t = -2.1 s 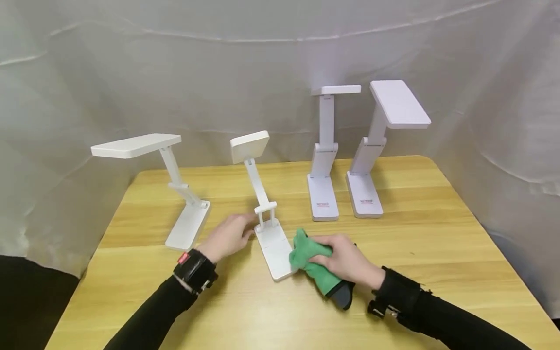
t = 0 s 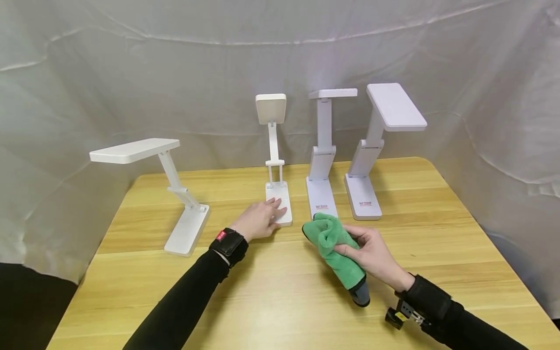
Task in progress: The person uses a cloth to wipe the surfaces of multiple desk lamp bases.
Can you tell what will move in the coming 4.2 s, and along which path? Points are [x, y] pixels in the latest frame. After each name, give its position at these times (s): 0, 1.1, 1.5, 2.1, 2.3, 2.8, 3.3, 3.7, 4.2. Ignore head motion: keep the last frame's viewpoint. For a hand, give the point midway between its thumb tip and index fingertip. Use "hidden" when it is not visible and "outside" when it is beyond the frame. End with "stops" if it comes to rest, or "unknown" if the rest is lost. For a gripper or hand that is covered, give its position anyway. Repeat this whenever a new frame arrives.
white folding desk lamp: [174, 180] [174, 180] [174, 181] [176, 190] [186, 201] [236, 222] [259, 218] stops
green and gray cloth: [337, 253] [305, 249] [300, 254] [308, 253] [313, 251] [323, 249] [322, 248] [294, 266] [316, 277]
left hand: [285, 218] [186, 219] [199, 207] [198, 217] [205, 227] [241, 252] [266, 252] stops
right hand: [335, 237] [304, 231] [297, 236] [304, 234] [310, 233] [318, 232] [314, 233] [280, 261] [299, 281]

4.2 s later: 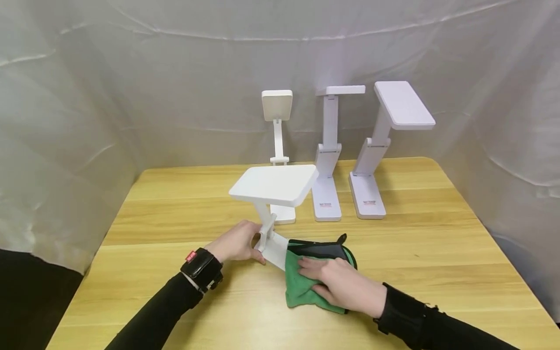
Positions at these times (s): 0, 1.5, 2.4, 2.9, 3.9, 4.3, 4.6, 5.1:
green and gray cloth: [318, 275] [297, 260] [298, 257] [318, 265] [320, 264] [298, 253] [316, 262] [298, 260]
right hand: [302, 279] [280, 266] [280, 264] [299, 272] [301, 256] [282, 245] [296, 254] [282, 252]

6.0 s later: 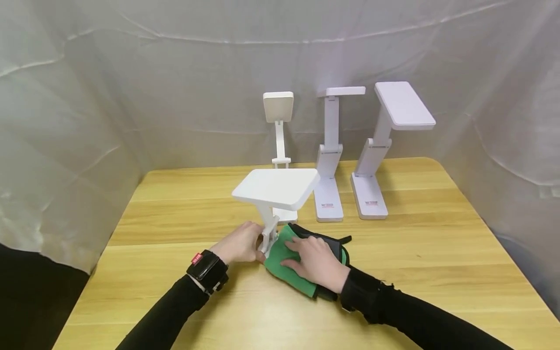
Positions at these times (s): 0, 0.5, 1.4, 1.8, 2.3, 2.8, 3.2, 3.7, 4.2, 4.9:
green and gray cloth: [304, 261] [316, 262] [327, 258] [327, 257] [304, 256] [305, 255] [303, 255] [306, 255] [311, 255] [305, 256]
right hand: [285, 254] [294, 256] [311, 269] [307, 262] [282, 261] [285, 266] [283, 265] [286, 266] [297, 266] [287, 267]

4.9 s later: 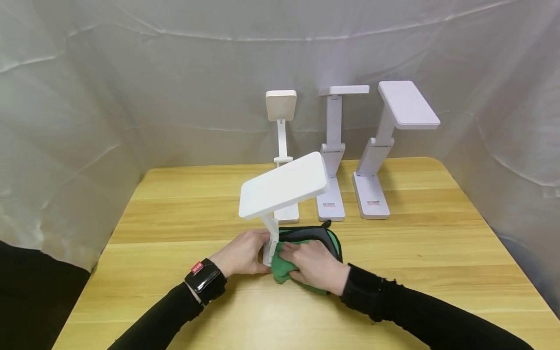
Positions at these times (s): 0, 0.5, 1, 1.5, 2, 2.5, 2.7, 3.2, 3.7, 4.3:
green and gray cloth: [306, 255] [325, 255] [306, 253] [323, 256] [310, 254] [321, 257] [323, 257] [309, 254] [309, 255] [325, 255]
right hand: [288, 266] [306, 266] [287, 266] [305, 266] [291, 266] [301, 266] [303, 262] [291, 266] [288, 259] [305, 261]

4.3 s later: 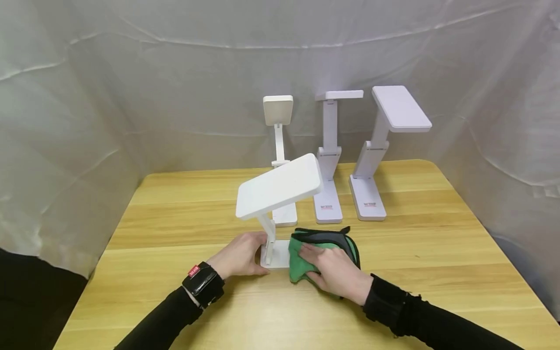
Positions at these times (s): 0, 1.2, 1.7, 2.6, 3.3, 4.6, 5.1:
white folding desk lamp: [267, 223] [266, 223] [266, 223] [266, 222] [269, 232] stops
green and gray cloth: [323, 257] [331, 265] [328, 259] [330, 259] [330, 273] [326, 285] [332, 277]
left hand: [272, 262] [271, 261] [272, 261] [273, 261] [269, 255] [277, 251] [268, 253]
right hand: [304, 263] [318, 253] [315, 251] [318, 251] [317, 256] [308, 288] [324, 269]

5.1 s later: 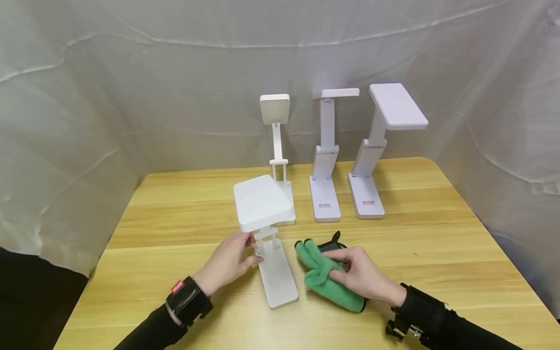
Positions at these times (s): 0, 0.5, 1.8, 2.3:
white folding desk lamp: [264, 232] [265, 232] [227, 165] [227, 164]
green and gray cloth: [329, 275] [335, 259] [329, 263] [328, 257]
left hand: [266, 252] [301, 298] [251, 225] [252, 218]
right hand: [322, 267] [333, 245] [325, 254] [325, 251]

